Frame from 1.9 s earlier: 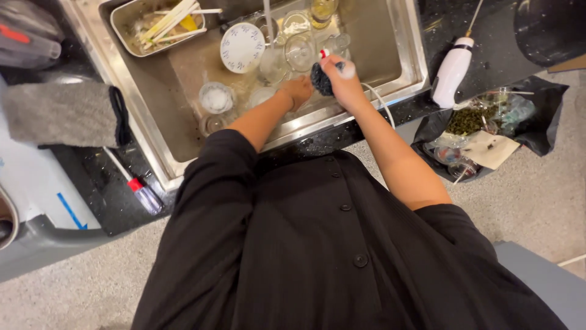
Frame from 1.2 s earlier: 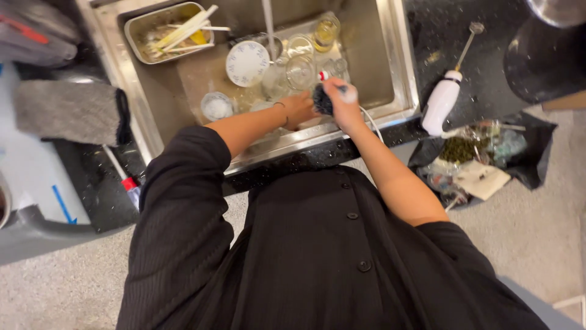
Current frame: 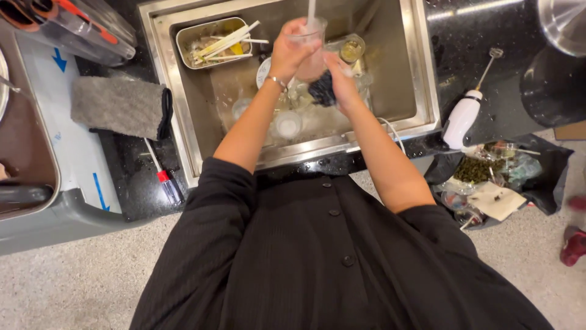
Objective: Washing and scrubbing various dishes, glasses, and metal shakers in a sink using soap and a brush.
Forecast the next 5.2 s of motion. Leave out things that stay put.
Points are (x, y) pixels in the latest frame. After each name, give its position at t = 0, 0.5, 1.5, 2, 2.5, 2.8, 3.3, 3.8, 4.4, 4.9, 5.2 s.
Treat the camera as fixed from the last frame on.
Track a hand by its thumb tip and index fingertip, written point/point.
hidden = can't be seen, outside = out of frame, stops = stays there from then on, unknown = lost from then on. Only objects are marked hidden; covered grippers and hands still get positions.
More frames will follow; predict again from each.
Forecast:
dark scouring scrubber: (322, 90) (316, 63) (303, 102) (308, 93) (302, 107) (311, 98) (316, 106) (317, 81) (318, 86) (314, 105) (288, 100)
clear drinking glass: (309, 50) (287, 93) (294, 99) (284, 82) (297, 90) (300, 89) (303, 91) (303, 96) (310, 87) (309, 89) (296, 85)
left hand: (316, 49)/(305, 25) (283, 80)/(300, 94) (294, 104)/(288, 85) (270, 67)/(277, 72) (279, 73)/(301, 85) (284, 83)/(285, 73) (296, 95)/(286, 79) (315, 115)/(310, 80) (319, 112)/(307, 69) (310, 110)/(313, 82) (296, 110)/(300, 76)
right hand: (333, 54)/(321, 50) (311, 58)/(326, 46) (308, 77)/(294, 86) (305, 76)/(302, 84) (294, 105)/(297, 98) (305, 85)/(304, 84) (303, 98)/(296, 87) (332, 53)/(322, 60) (311, 76)/(330, 65) (308, 65)/(296, 76) (272, 118)/(267, 88)

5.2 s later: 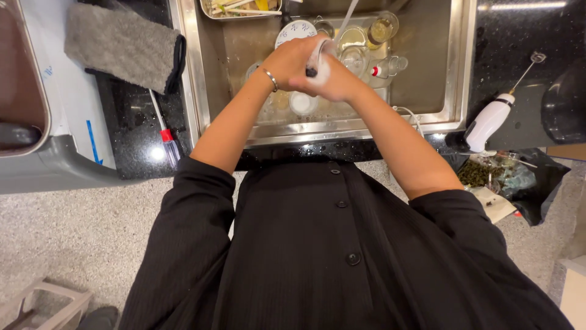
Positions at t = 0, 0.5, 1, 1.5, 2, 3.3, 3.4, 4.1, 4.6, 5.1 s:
dark scouring scrubber: (312, 71) (346, 68) (351, 88) (402, 71) (462, 40) (449, 24) (446, 18) (455, 8) (370, 72) (366, 66)
clear drinking glass: (320, 55) (315, 76) (322, 84) (339, 73) stops
clear glass tumbler: (353, 38) (353, 38) (353, 38) (353, 38) hidden (344, 12) (345, 2) (319, 36) (346, 44) (355, 26)
left hand: (317, 84)/(329, 46) (320, 102)/(317, 64) (311, 108)/(321, 70) (329, 86)/(325, 68) (364, 16)/outside (348, 1)/outside outside (311, 36)/(310, 25) (334, 51)/(345, 39) outside/(351, 2)
right hand: (292, 88)/(292, 53) (353, 46)/(343, 57) (355, 73)/(347, 77) (410, 54)/(400, 57) (481, 20)/(466, 24) (465, 3)/(453, 5) (460, 2)/(450, 3) outside (357, 52)/(368, 34) (369, 38)/(365, 37)

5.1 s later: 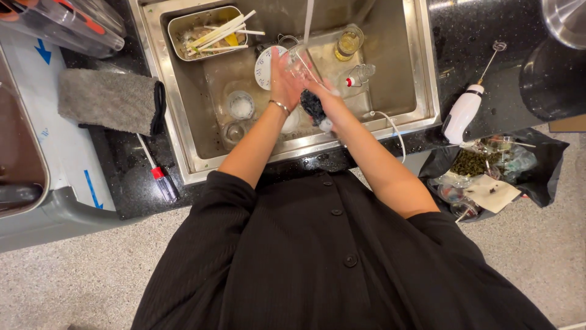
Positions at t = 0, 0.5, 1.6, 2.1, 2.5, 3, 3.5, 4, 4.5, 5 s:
dark scouring scrubber: (312, 105) (321, 53) (315, 72) (319, 75) (326, 95) (344, 88) (347, 90) (332, 92) (317, 83) (299, 90)
clear glass tumbler: (300, 68) (290, 94) (296, 77) (310, 76) (316, 89) (325, 94) (328, 91) (324, 78) (305, 77) (291, 91)
left hand: (272, 51)/(292, 48) (293, 81)/(298, 73) (308, 98)/(304, 65) (321, 101)/(313, 54) (318, 111)/(330, 75) (324, 98)/(334, 85) (323, 75)/(340, 95) (302, 64)/(317, 86) (292, 66)/(305, 80) (295, 103)/(301, 69)
right hand: (307, 83)/(307, 80) (330, 39)/(333, 39) (314, 89)/(310, 69) (314, 89)/(327, 75) (322, 95)/(336, 87) (362, 71)/(353, 71) (330, 108)/(337, 88) (319, 87)/(323, 86) (307, 67)/(311, 68) (287, 69)/(293, 67)

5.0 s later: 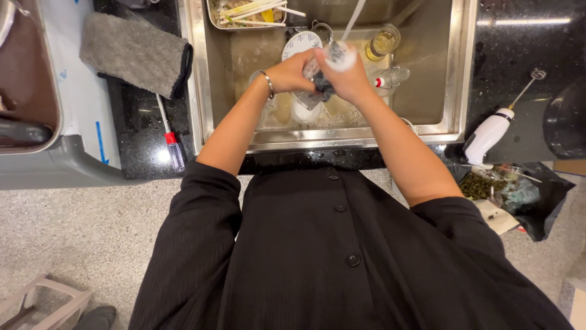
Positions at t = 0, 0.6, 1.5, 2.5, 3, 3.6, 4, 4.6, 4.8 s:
dark scouring scrubber: (324, 81) (334, 67) (338, 96) (339, 98) (343, 90) (344, 90) (337, 91) (309, 51) (301, 30)
clear glass tumbler: (314, 81) (317, 61) (263, 71) (252, 73) (258, 71) stops
small white plate with blue flowers: (301, 49) (301, 49) (301, 49) (301, 49) (313, 35) (319, 39) (338, 29) (296, 60) (297, 50)
left hand: (317, 93)/(330, 59) (327, 86)/(318, 35) (272, 89)/(261, 52) (274, 98)/(277, 56) (314, 43)/(296, 17) (312, 32)/(315, 30) (345, 22)/(343, 20) (281, 47)/(286, 47) (278, 46)/(285, 40)
right hand: (317, 57)/(323, 55) (362, 41)/(351, 51) (354, 72)/(347, 81) (350, 75)/(346, 84) (353, 70)/(350, 75) (353, 71)/(350, 77) (344, 72)/(341, 78) (320, 54)/(315, 39) (295, 58)/(290, 27)

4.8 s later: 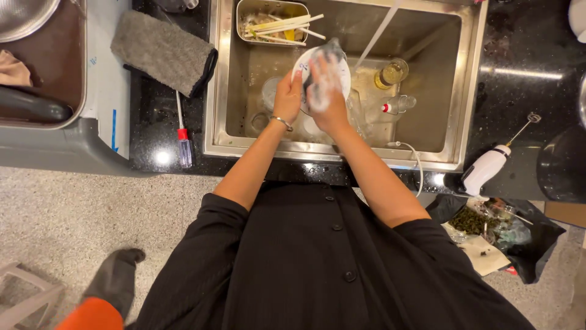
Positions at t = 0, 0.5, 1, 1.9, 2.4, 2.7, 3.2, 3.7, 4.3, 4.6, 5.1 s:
dark scouring scrubber: (326, 60) (326, 67) (360, 78) (352, 115) (340, 115) (344, 114) (401, 118) (432, 118) (430, 124) (429, 119) (412, 115)
small white plate with blue flowers: (320, 79) (326, 74) (328, 73) (328, 116) (318, 120) (318, 118) (306, 113) stops
tall glass with brown band: (391, 74) (391, 74) (391, 74) (391, 74) (391, 74) (391, 74) (391, 74) (391, 74) (389, 78) (406, 59) (359, 53)
left hand: (301, 71)/(308, 67) (302, 59)/(312, 58) (312, 63)/(317, 64) (313, 106)/(311, 105) (315, 122)/(299, 102) (317, 125)/(297, 99) (359, 59)/(352, 83) (384, 83)/(391, 63) (389, 89)/(387, 77) (408, 74)/(399, 66) (368, 67)/(347, 61)
right hand: (316, 85)/(317, 57) (318, 102)/(316, 68) (348, 68)/(358, 63) (345, 104)/(349, 102) (333, 110)/(336, 110) (337, 111)/(338, 109) (400, 115)/(406, 106) (444, 112)/(448, 109) (435, 118)/(439, 114) (433, 114)/(436, 110) (421, 107)/(424, 104)

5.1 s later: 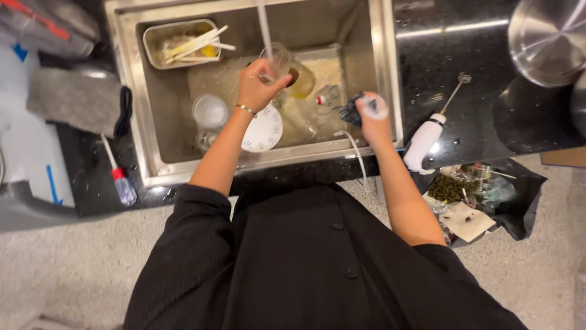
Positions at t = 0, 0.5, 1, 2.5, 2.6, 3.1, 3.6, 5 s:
dark scouring scrubber: (353, 110) (355, 107) (303, 96) (265, 117) (265, 113) (273, 108) (290, 108) (293, 122)
tall glass with brown band: (278, 66) (268, 87) (291, 106) (274, 114) (272, 113) (268, 106) (272, 97) (273, 106)
left hand: (289, 78)/(268, 78) (252, 74)/(275, 78) (294, 131)/(297, 96) (250, 96)/(255, 98) (250, 94)/(255, 100) (242, 89)/(245, 85) (234, 84)/(248, 84) (265, 117)/(257, 87)
right hand: (358, 101)/(362, 96) (373, 99)/(376, 93) (312, 74)/(323, 72) (264, 133)/(267, 110) (280, 117)/(278, 116) (289, 116)/(289, 114) (305, 104)/(302, 104) (284, 96)/(283, 96)

